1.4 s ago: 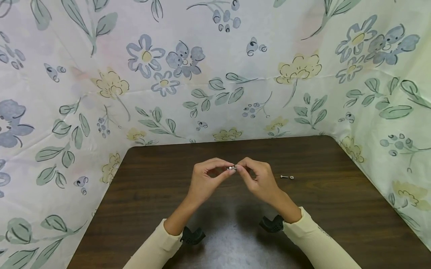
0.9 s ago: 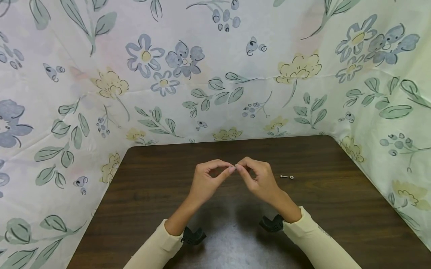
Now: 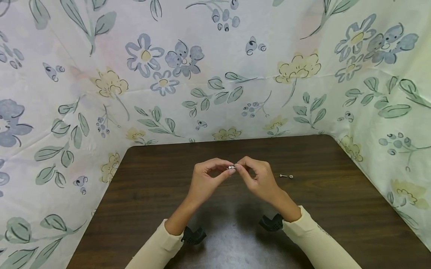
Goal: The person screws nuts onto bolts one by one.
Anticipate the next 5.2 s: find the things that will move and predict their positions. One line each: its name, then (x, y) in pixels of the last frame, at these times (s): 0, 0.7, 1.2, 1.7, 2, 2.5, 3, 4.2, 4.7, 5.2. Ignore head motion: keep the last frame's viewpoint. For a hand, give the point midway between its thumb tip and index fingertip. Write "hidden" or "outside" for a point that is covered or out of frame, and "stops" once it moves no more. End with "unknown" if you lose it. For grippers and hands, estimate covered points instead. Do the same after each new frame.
silver bolt: (232, 167) (232, 167) (232, 167) (231, 167) (232, 167) (232, 167) (232, 168) (231, 168) (223, 173) (218, 186)
silver nut: (232, 167) (231, 167) (231, 167) (231, 167) (231, 167) (231, 167) (232, 168) (230, 168) (222, 173) (218, 186)
left hand: (232, 170) (232, 169) (232, 170) (232, 168) (232, 170) (231, 169) (232, 170) (230, 169) (221, 174) (217, 188)
right hand: (235, 169) (236, 169) (234, 170) (235, 169) (235, 169) (234, 170) (234, 169) (233, 169) (225, 177) (220, 190)

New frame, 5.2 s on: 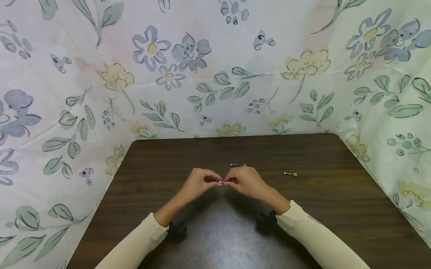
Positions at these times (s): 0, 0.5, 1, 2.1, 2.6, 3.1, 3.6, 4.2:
silver bolt: (222, 182) (224, 195) stops
silver nut: (222, 182) (223, 195) stops
silver bolt: (234, 164) (234, 164) (234, 164) (234, 164) (234, 164) (231, 160) (223, 157) (221, 159)
left hand: (221, 184) (225, 197) (224, 196) (229, 165) (230, 165) (228, 161) (221, 159) (219, 160)
right hand: (224, 186) (227, 197) (228, 199) (247, 166) (246, 166) (244, 165) (244, 167) (248, 166)

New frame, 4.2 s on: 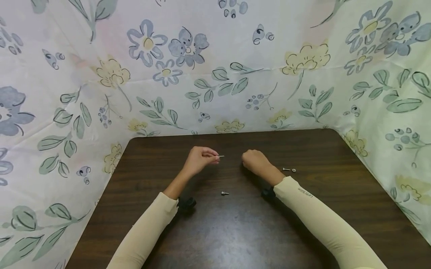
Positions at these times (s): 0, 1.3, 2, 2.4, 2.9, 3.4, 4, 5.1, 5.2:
silver bolt: (220, 156) (233, 152) (233, 151) (232, 152) (231, 153) (232, 154) stops
left hand: (218, 158) (228, 154) (227, 152) (226, 153) (227, 154) (227, 156) (227, 156) stops
right hand: (247, 163) (238, 154) (235, 153) (236, 154) (236, 156) (237, 156) (237, 157) (237, 159) (238, 160)

